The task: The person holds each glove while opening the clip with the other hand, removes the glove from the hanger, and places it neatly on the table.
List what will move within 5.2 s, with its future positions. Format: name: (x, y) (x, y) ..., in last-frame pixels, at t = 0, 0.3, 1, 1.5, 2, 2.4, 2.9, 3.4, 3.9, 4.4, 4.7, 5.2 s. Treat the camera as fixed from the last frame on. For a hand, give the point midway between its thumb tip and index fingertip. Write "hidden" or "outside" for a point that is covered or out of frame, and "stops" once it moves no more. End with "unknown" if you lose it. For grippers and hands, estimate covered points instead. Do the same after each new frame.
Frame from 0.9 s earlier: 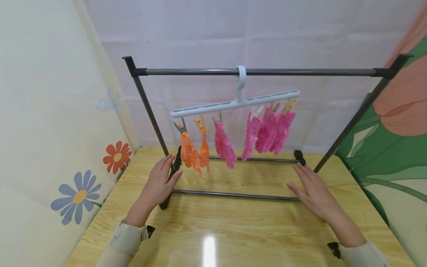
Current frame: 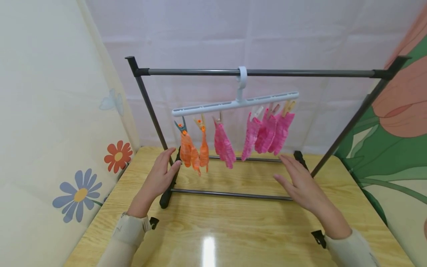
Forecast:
orange knit glove: (189, 152) (189, 152) (189, 152) (189, 152) (189, 152) (190, 152) (189, 155) (192, 158) (195, 161) (195, 165) stops
teal clothes clip: (182, 127) (182, 127) (182, 127) (182, 127) (182, 127) (182, 127) (182, 127) (182, 127) (182, 127) (182, 127) (189, 142) (190, 140)
left hand: (180, 155) (181, 153) (180, 142) (182, 136) (183, 132) (186, 133) (188, 136) (190, 142) (192, 145) (194, 149) stops
right hand: (281, 167) (275, 163) (259, 155) (250, 148) (235, 140) (225, 136) (213, 133) (207, 134) (201, 136) (196, 139) (195, 140) (191, 143)

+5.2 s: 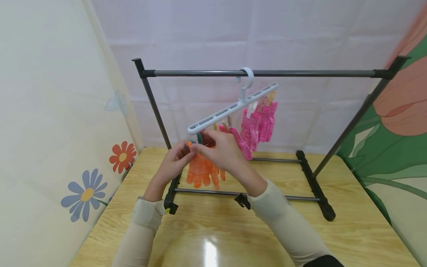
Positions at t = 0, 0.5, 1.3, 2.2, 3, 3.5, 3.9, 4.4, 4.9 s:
orange knit glove: (199, 168) (195, 168) (192, 170) (191, 171) (186, 173) (183, 173) (178, 171) (171, 170) (160, 170)
teal clothes clip: (199, 139) (195, 144) (191, 144) (195, 143) (195, 142) (197, 142) (199, 141) (203, 141) (208, 142)
left hand: (199, 151) (195, 153) (190, 155) (190, 156) (185, 158) (181, 159) (177, 159) (170, 157) (159, 158)
right hand: (196, 143) (194, 140) (193, 134) stops

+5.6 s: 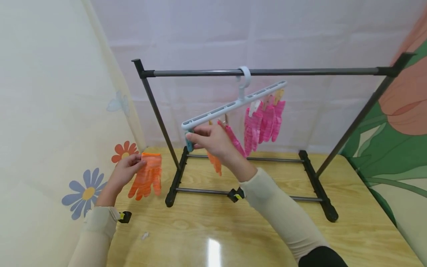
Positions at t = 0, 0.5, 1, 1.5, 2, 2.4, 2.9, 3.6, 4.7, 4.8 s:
orange knit glove: (148, 176) (142, 171) (149, 174) (145, 178) (146, 180) (148, 181) (152, 186) stops
teal clothes clip: (189, 144) (188, 142) (193, 142) (195, 142) (196, 142) (199, 141) (197, 142) (199, 140) (194, 135) (192, 132)
left hand: (147, 162) (145, 162) (145, 165) (141, 168) (138, 169) (135, 171) (148, 167) (160, 161) (171, 158) (171, 159)
right hand: (188, 136) (188, 136) (190, 136) (190, 137) (190, 137) (190, 137) (190, 137) (192, 136) (196, 133) (198, 133)

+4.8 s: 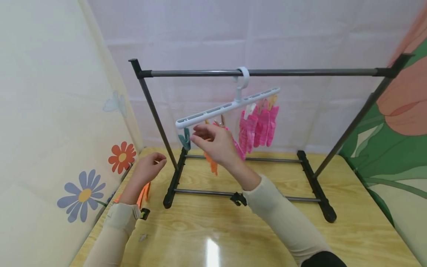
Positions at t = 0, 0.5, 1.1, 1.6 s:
left hand: (168, 160) (169, 161) (176, 159) (179, 158)
right hand: (194, 135) (205, 128) (203, 124) (202, 123)

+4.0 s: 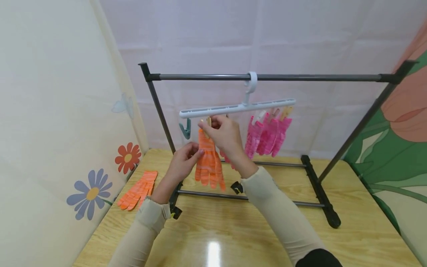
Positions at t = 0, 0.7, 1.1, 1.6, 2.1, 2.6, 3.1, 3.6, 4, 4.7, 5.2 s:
orange knit glove: (209, 161) (207, 162) (205, 164) (202, 165) (197, 168) (191, 169) (186, 169) (179, 173) (175, 173) (167, 174) (163, 175)
pale yellow clothes clip: (209, 122) (208, 131) (208, 131) (208, 131) (208, 132) (210, 128) (211, 122) stops
left hand: (206, 150) (205, 152) (204, 154) (201, 158) (196, 160) (190, 161) (184, 162) (177, 164) (171, 165) (164, 165) (159, 166)

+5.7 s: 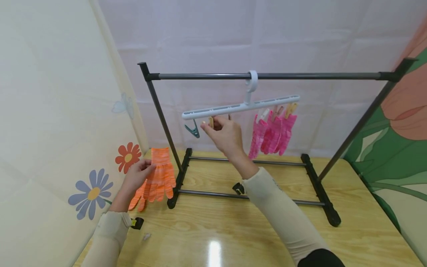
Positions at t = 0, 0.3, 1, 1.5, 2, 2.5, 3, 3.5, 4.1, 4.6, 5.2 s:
orange knit glove: (160, 174) (161, 175) (161, 177) (163, 177) (163, 179) (164, 180) (164, 181) stops
left hand: (157, 165) (158, 165) (158, 167) (160, 167) (160, 169) (160, 171) (159, 170) (161, 168) (166, 164) (167, 162) (172, 161)

